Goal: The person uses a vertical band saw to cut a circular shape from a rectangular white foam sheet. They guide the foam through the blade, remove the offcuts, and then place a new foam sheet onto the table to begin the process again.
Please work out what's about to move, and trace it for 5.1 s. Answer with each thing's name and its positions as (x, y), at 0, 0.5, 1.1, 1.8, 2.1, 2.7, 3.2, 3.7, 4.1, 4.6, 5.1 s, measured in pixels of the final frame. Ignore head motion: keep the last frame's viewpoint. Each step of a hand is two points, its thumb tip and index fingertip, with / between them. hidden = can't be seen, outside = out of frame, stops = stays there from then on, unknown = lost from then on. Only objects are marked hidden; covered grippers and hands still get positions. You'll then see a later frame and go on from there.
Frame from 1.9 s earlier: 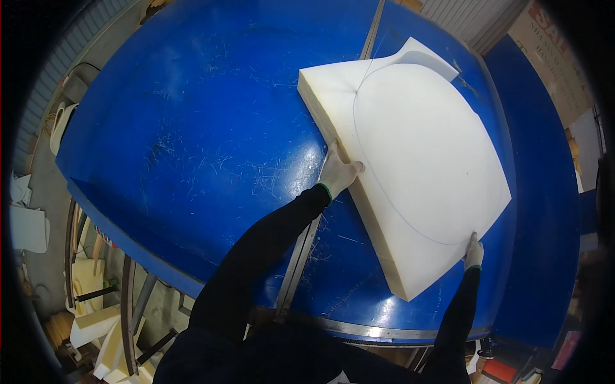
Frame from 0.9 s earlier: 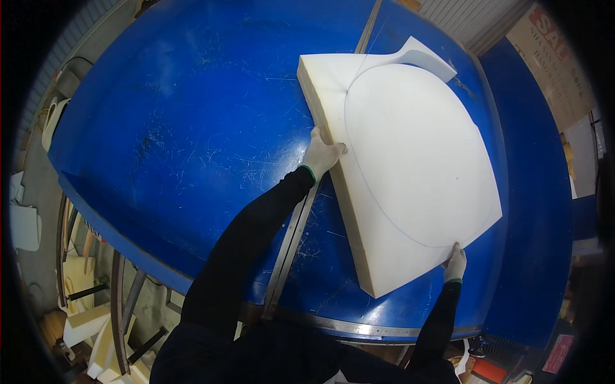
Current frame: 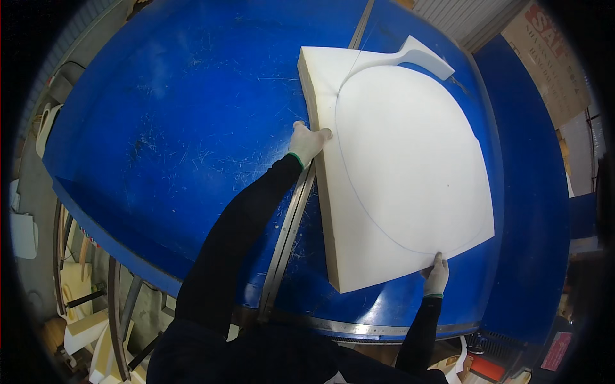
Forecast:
left hand: (329, 134)/(303, 128) (329, 124)/(302, 121) (330, 169)/(314, 173) (327, 155)/(313, 161) (326, 148)/(311, 153) (321, 131)/(309, 136) (319, 138)/(291, 133) (294, 218)/(276, 199) (290, 211)/(279, 199) (288, 205)/(279, 193) (285, 192)/(276, 181)
right hand: (442, 253)/(433, 258) (434, 258)/(424, 266) (467, 244)/(457, 254) (459, 252)/(452, 258) (457, 256)/(447, 262) (446, 264)/(436, 271) (448, 270)/(438, 281) (475, 260)/(472, 266) (472, 264)/(470, 267) (470, 265)/(469, 269) (466, 269)/(465, 272)

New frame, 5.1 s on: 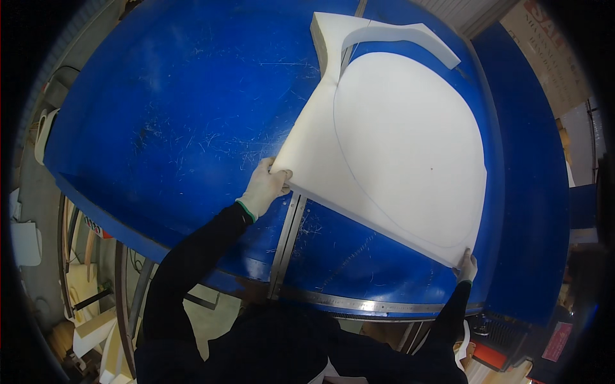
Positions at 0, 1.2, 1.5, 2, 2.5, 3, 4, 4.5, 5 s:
left hand: (289, 171)/(280, 162) (286, 124)/(273, 118) (287, 114)/(274, 108) (287, 97)/(270, 93) (288, 81)/(274, 80) (290, 72)/(275, 73) (332, 137)/(301, 113) (331, 129)/(302, 106) (331, 123)/(304, 101)
right hand: (470, 248)/(468, 252) (453, 259)/(449, 263) (448, 263)/(443, 267) (438, 268)/(434, 272) (422, 276)/(419, 279) (413, 279)/(409, 284) (448, 241)/(440, 245) (444, 243)/(436, 246) (441, 242)/(433, 246)

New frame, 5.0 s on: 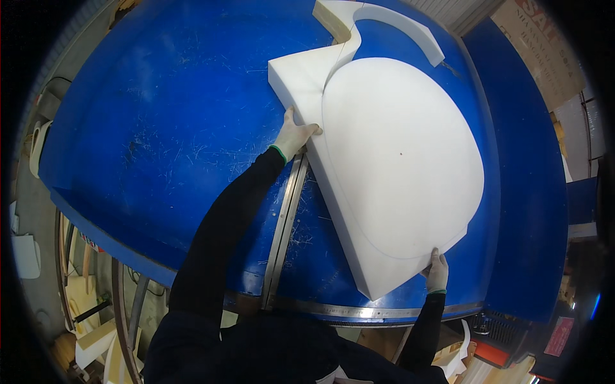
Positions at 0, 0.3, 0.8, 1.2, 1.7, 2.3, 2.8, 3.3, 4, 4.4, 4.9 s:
left hand: (319, 132)/(292, 110) (319, 130)/(292, 108) (319, 125)/(292, 103) (319, 119)/(293, 98) (317, 117)/(289, 105) (323, 160)/(318, 167) (323, 157)/(315, 162) (322, 147)/(314, 153) (319, 127)/(312, 134) (317, 119)/(310, 125) (317, 153)/(305, 159)
right hand: (437, 249)/(429, 253) (434, 251)/(427, 253) (432, 251)/(425, 252) (428, 254)/(420, 255) (437, 252)/(428, 268) (461, 225)/(456, 231) (461, 227)/(455, 235) (457, 230)/(451, 236) (451, 233)/(443, 236) (447, 232)/(439, 238) (443, 229)/(436, 238)

